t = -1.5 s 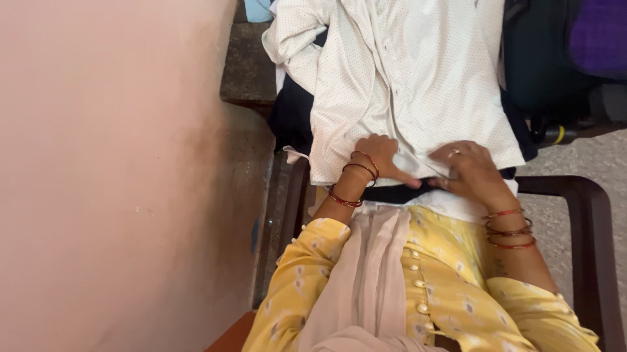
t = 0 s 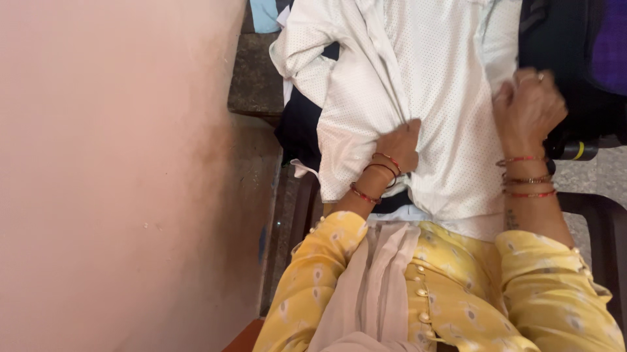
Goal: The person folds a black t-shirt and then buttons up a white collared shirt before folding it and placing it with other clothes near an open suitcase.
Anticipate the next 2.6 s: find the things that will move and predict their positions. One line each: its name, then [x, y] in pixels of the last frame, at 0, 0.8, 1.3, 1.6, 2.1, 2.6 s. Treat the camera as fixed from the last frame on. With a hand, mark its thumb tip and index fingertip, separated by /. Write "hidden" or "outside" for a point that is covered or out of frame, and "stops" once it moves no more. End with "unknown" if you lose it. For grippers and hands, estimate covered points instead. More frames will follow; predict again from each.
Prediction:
white dotted collared shirt: [411, 98] [404, 94] [400, 80] [407, 73] [408, 52] [408, 39]
left hand: [409, 146]/[415, 126] [421, 145]/[416, 120] [411, 95]/[407, 86] outside outside [430, 42]/[399, 13]
right hand: [511, 90]/[518, 87] [451, 86]/[468, 55] outside outside outside [423, 10]/outside

